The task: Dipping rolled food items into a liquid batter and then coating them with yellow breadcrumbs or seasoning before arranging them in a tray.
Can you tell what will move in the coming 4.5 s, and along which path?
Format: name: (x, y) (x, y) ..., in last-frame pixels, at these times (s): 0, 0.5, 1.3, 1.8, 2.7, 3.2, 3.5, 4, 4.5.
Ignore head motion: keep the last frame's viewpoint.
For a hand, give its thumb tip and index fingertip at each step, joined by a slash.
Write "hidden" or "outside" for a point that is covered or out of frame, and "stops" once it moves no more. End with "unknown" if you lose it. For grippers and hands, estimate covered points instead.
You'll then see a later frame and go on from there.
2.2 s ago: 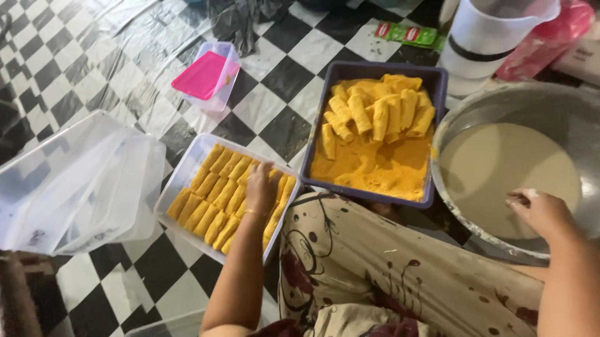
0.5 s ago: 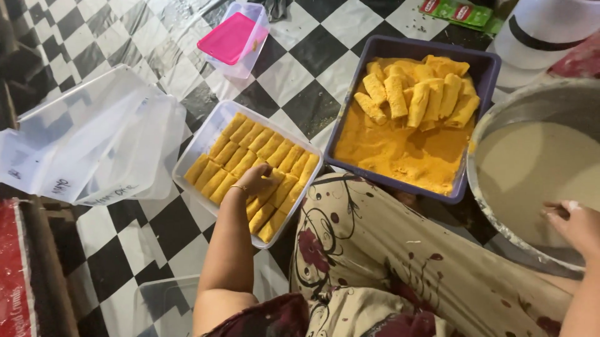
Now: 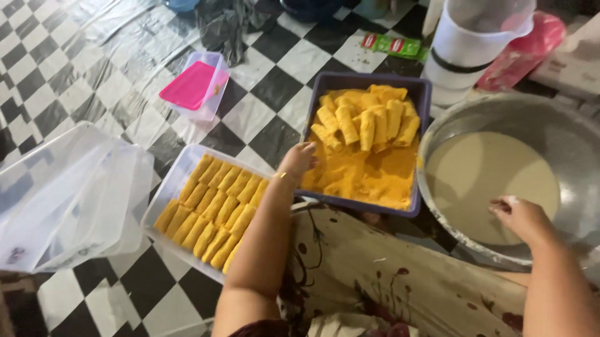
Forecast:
yellow breaded roll: (326, 137) (332, 135) (228, 203) hidden hidden hidden hidden hidden hidden
yellow breaded roll: (328, 119) (328, 119) (328, 119) (328, 119) (312, 124) (225, 197) (225, 201) hidden hidden
left hand: (309, 147)/(313, 153) (338, 144)/(326, 131) (234, 197)/(232, 187) (255, 185)/(250, 179) (313, 138)/(310, 115) (223, 186)/(226, 181) (223, 205)/(228, 199) (335, 133)/(334, 134) (341, 144)/(341, 126)
right hand: (495, 212)/(496, 206) (492, 212)/(494, 207) (499, 217)/(497, 208) (496, 214)/(501, 207) (496, 208)/(499, 200) (505, 209)/(513, 200) (506, 208)/(513, 199) (501, 211)/(505, 199) (497, 209)/(500, 198)

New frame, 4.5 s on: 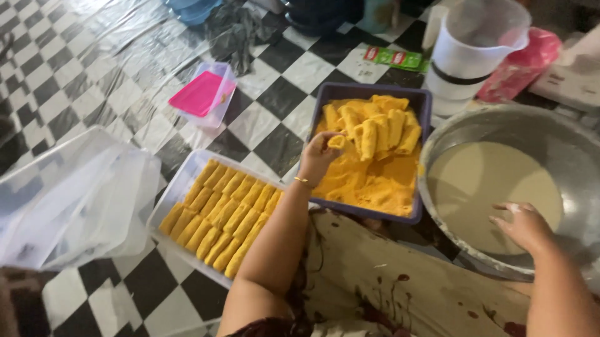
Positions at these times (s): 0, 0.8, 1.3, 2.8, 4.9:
yellow breaded roll: (337, 142) (265, 199) hidden hidden hidden
yellow breaded roll: (368, 139) (368, 139) (368, 139) (255, 194) hidden
yellow breaded roll: hidden (359, 143) (359, 143) (359, 143) (244, 189)
left hand: (338, 154)/(338, 136) (274, 195)/(268, 191) (291, 174)/(285, 166) (260, 193)/(258, 195) (236, 187)/(231, 188)
right hand: (495, 221)/(499, 209) (497, 225)/(501, 215) stops

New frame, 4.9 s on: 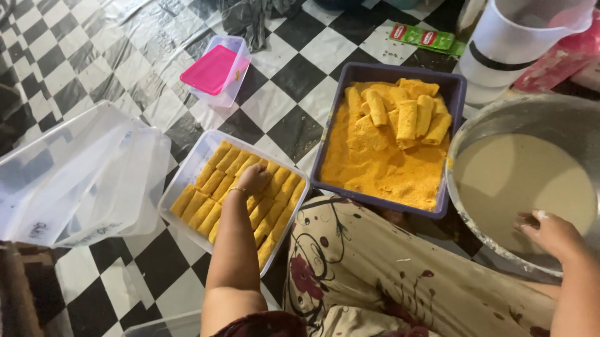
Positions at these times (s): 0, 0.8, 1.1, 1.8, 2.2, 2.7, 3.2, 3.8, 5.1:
yellow breaded roll: (371, 134) (371, 134) (380, 170) (365, 138) (261, 157) (256, 171) hidden hidden hidden
yellow breaded roll: hidden hidden hidden hidden (357, 132) (357, 132) (357, 132) (377, 148) (317, 146)
left hand: (253, 175)/(248, 176) (370, 153)/(362, 141) (370, 179)/(368, 168) (358, 139)/(351, 128) (261, 158)/(262, 148) (258, 172)/(256, 174) (338, 138)/(336, 134) (365, 149)/(366, 139) (316, 153)/(319, 140)

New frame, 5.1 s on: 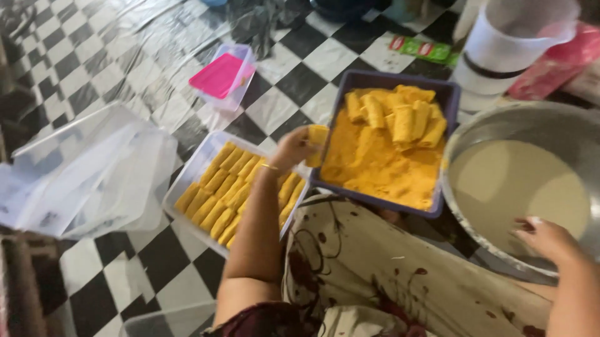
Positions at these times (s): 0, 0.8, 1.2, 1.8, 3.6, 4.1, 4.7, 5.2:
yellow breaded roll: (316, 145) (224, 193) hidden hidden hidden hidden hidden hidden
yellow breaded roll: hidden hidden hidden hidden hidden (367, 109) (348, 121) (224, 160)
left hand: (315, 152)/(318, 140) (231, 186)/(230, 188) (363, 138)/(362, 132) (377, 162)/(376, 157) (250, 155)/(241, 148) (379, 112)/(366, 108) (347, 137)/(353, 122) (229, 161)/(225, 149)

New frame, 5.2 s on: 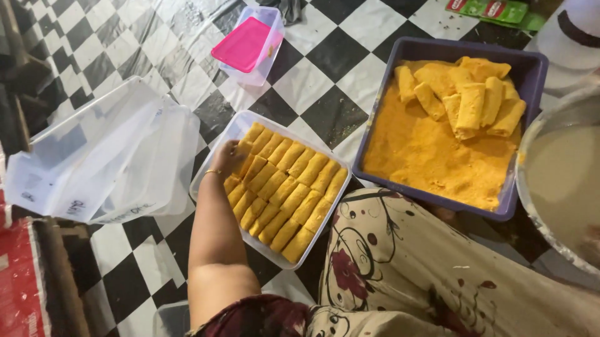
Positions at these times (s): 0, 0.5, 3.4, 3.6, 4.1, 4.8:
yellow breaded roll: (471, 107) (471, 107) (466, 124) (470, 135) (476, 146) (282, 144)
left hand: (246, 156)/(241, 142) (243, 160)/(239, 158) (453, 123)/(457, 119) (471, 142)/(457, 132) (471, 133)/(480, 126) (285, 146)/(282, 134)

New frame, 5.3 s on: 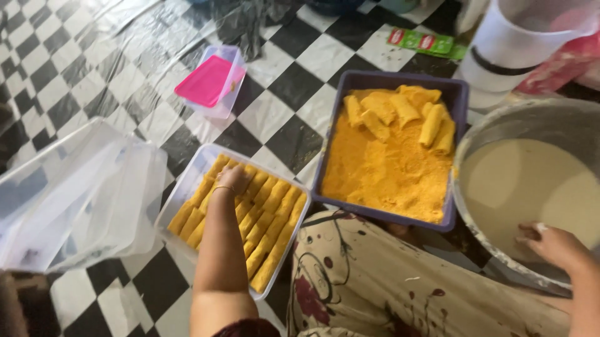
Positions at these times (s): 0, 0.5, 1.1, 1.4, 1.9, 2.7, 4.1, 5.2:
yellow breaded roll: (375, 125) (376, 129) (374, 140) (261, 151) (233, 170) hidden hidden hidden
yellow breaded roll: (353, 110) (353, 110) (353, 110) (353, 110) (353, 110) (347, 114) (358, 143) (217, 165)
left hand: (245, 174)/(242, 175) (374, 122)/(374, 131) (364, 149)/(369, 136) (266, 152)/(267, 148) (238, 171)/(231, 160) (348, 114)/(336, 103) (360, 144)/(358, 132) (219, 165)/(218, 160)
right hand: (523, 241)/(526, 232) (517, 240)/(517, 229) (516, 239)/(518, 228) (516, 239)/(518, 228) (525, 243)/(525, 231) (508, 242)/(509, 231) (515, 236)/(519, 227) (512, 242)/(512, 232)

